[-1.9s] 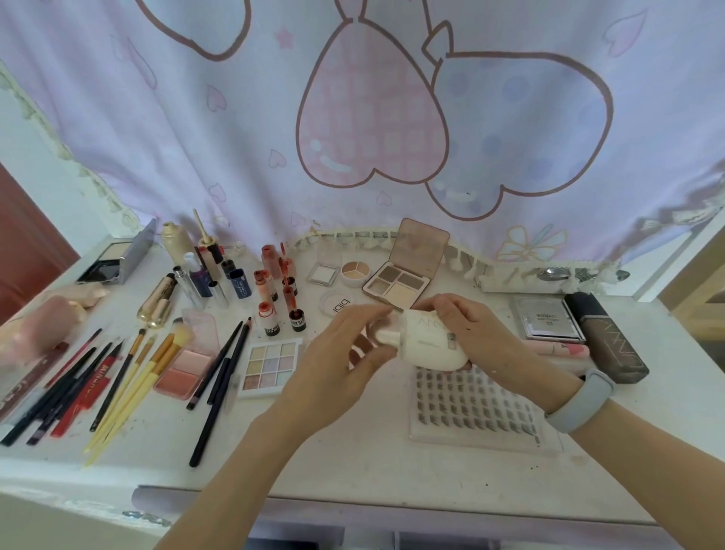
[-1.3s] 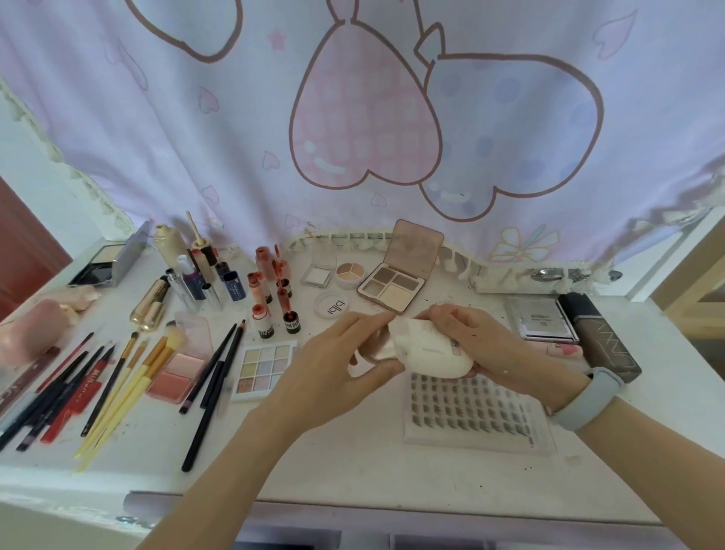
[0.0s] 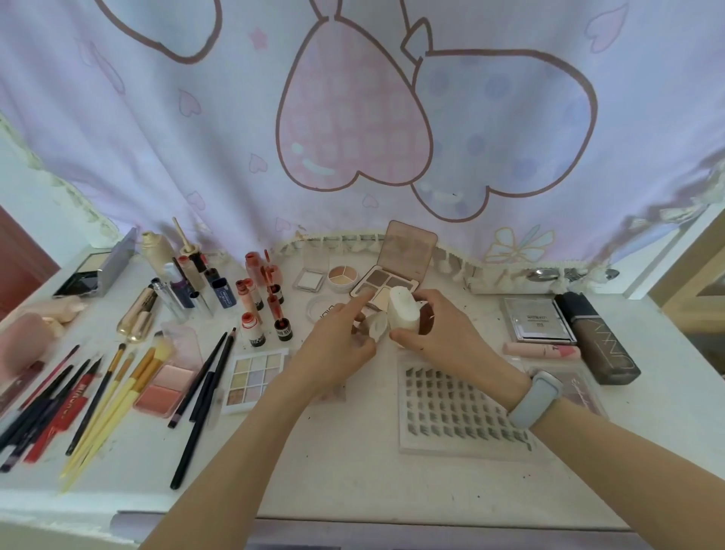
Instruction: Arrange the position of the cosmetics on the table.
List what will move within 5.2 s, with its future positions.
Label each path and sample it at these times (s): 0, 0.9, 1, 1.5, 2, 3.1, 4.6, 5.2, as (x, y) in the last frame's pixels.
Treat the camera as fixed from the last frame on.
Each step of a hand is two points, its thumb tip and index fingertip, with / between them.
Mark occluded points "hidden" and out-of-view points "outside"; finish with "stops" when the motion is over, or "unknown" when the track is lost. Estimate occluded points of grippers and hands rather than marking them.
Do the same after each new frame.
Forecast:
cream-white bottle: (403, 311) (446, 301) (461, 293) (468, 286) stops
rose-gold bottle cap: (374, 320) (403, 319) (417, 313) (441, 300) stops
clear false eyelash case: (462, 409) (462, 409) (462, 409) (462, 409) (453, 405) (414, 454) (465, 440) (436, 437)
left hand: (374, 335)/(375, 286) (417, 329)/(407, 295) (426, 324)/(419, 292) (448, 311)/(434, 279) (388, 359)/(392, 341) (361, 449)/(358, 412) (484, 484)/(438, 401) (481, 499)/(391, 375)
right hand: (388, 327)/(404, 291) (439, 314)/(451, 302) (448, 308)/(463, 297) (467, 301)/(485, 284) (447, 461)/(412, 364) (477, 409)/(456, 379) (476, 488)/(441, 467) (457, 493)/(426, 407)

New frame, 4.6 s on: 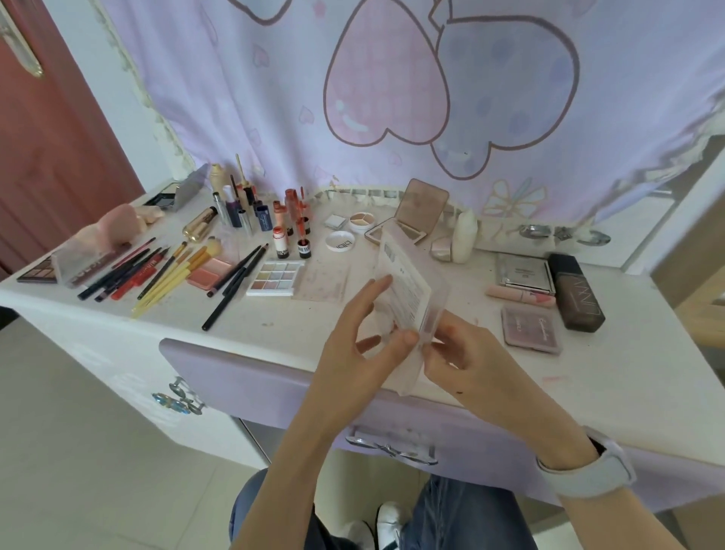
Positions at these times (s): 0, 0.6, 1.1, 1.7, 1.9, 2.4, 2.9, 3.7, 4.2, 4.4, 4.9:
clear false eyelash case: (410, 297) (390, 293) (392, 270) (391, 259) (387, 260) (380, 274) (376, 302) (392, 305) (387, 302) stops
small pink eyeshadow palette with clear lid: (530, 330) (530, 330) (530, 330) (530, 330) (530, 330) (530, 330) (530, 330) (530, 330) (530, 330) (537, 339) (559, 350)
left hand: (418, 330)/(398, 273) (408, 326)/(367, 252) (405, 291)/(378, 240) (415, 277)/(380, 233) (409, 269)/(371, 229) (415, 275)/(344, 208) (352, 247)/(367, 255) (419, 338)/(393, 311) (421, 348)/(392, 312) (426, 344)/(389, 303) (437, 340)/(385, 286)
right hand: (417, 345)/(388, 312) (402, 348)/(389, 279) (404, 321)/(378, 265) (412, 299)/(393, 246) (408, 290)/(391, 239) (412, 308)/(386, 273) (475, 285)/(474, 253) (516, 293)/(515, 275) (530, 329)/(528, 285) (532, 344)/(530, 295) (545, 360)/(550, 324)

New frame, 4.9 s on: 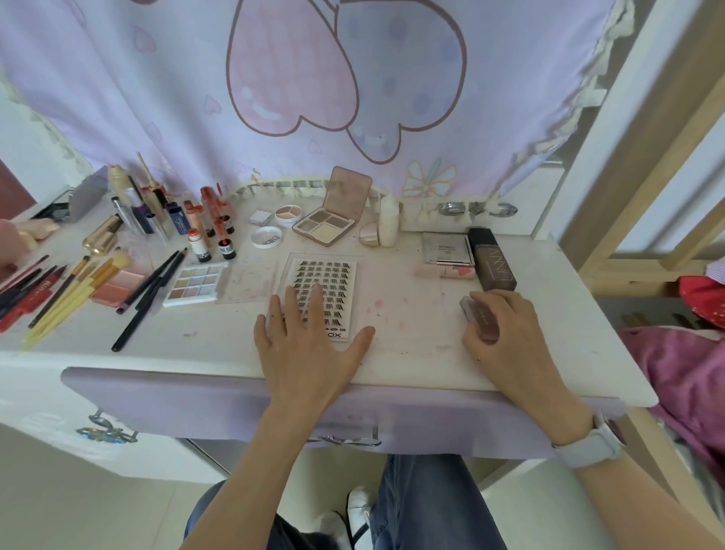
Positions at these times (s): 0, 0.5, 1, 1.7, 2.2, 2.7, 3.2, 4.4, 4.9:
small pink eyeshadow palette with clear lid: (479, 318) (416, 297) (307, 319) (255, 320) (192, 320) (160, 325) (175, 327) stops
brown foundation bottle: (494, 265) (494, 265) (494, 265) (494, 265) (494, 265) (494, 265) (494, 265) (489, 263) (528, 268)
black square cap: (481, 237) (481, 237) (481, 237) (481, 237) (481, 237) (481, 237) (481, 237) (480, 238) (494, 222)
left hand: (368, 325)/(313, 278) (346, 294)/(339, 278) (317, 313)/(317, 286) (264, 312)/(254, 289) (196, 297)/(197, 285) (141, 298)/(178, 301) (176, 346)/(160, 319) (394, 284)/(390, 262) (493, 238)/(467, 220)
right hand: (469, 329)/(471, 295) (409, 303)/(427, 272) (336, 336)/(329, 322) (274, 328)/(268, 318) (203, 320)/(200, 319) (215, 293)/(206, 265) (232, 302)/(237, 281) (474, 276)/(503, 260) (524, 286)/(514, 263)

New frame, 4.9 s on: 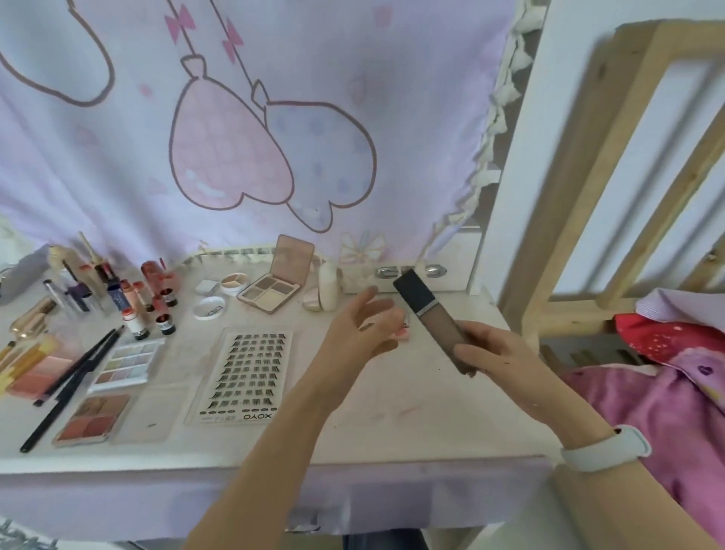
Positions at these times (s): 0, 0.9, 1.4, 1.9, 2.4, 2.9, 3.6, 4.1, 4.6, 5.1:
brown foundation bottle: (446, 333) (442, 328) (486, 296) (475, 294) stops
black square cap: (413, 290) (368, 354) (422, 304) (449, 301) stops
pink lipstick tube: (400, 335) (400, 335) (400, 335) (400, 335) (400, 335) (418, 334) (303, 366) (234, 383) (261, 287) (244, 292)
pink lipstick cap: (367, 334) (367, 334) (367, 334) (367, 334) (381, 336) (397, 340) (304, 371) (205, 404) (136, 334) (215, 300)
left hand: (407, 309)/(389, 289) (405, 355)/(388, 316) (434, 308)/(430, 285) (445, 313)/(451, 288) (386, 310)/(384, 296) (382, 339)/(381, 311) (303, 373)/(308, 376) (237, 388)/(247, 371) (146, 338)/(151, 325) (217, 294)/(223, 292)
right hand: (445, 350)/(434, 328) (447, 334)/(440, 302) (467, 308)/(479, 285) (466, 302)/(471, 275) (428, 335)/(418, 325) (431, 324)/(426, 321) (305, 345)/(309, 356) (248, 362)/(247, 366) (264, 300)/(249, 290) (243, 296)/(249, 299)

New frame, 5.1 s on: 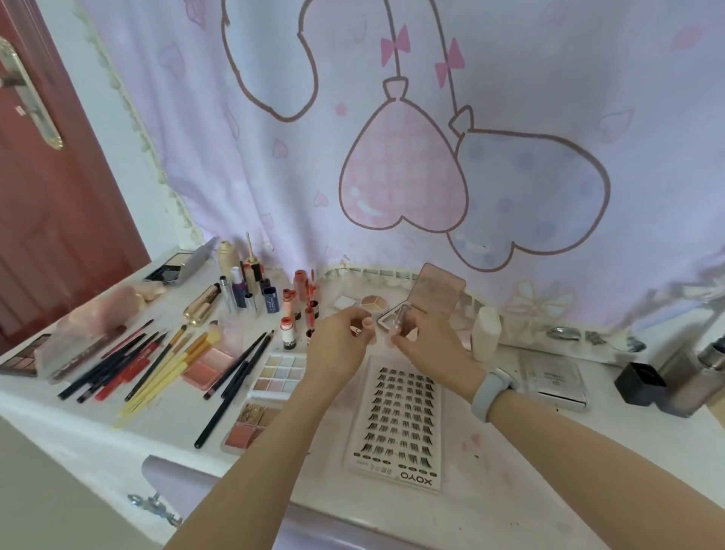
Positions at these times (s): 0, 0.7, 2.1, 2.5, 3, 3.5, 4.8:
pink lipstick tube: (395, 323) (387, 337) stops
pink lipstick cap: (367, 327) (374, 340) stops
silver powder compact: (553, 380) (553, 380) (570, 443) (557, 435) (545, 443) (563, 439) (577, 409)
left hand: (370, 320)/(375, 319) (379, 346)/(372, 322) (561, 458)/(588, 448) (563, 446)/(523, 391) (574, 445)/(540, 402) (602, 436)/(560, 399) (536, 374)/(566, 388)
right hand: (394, 327)/(397, 330) (486, 347)/(472, 338) (589, 481)/(626, 394) (579, 463)/(584, 440) (588, 484)/(555, 448) (603, 462)/(579, 443) (670, 396)/(652, 413)

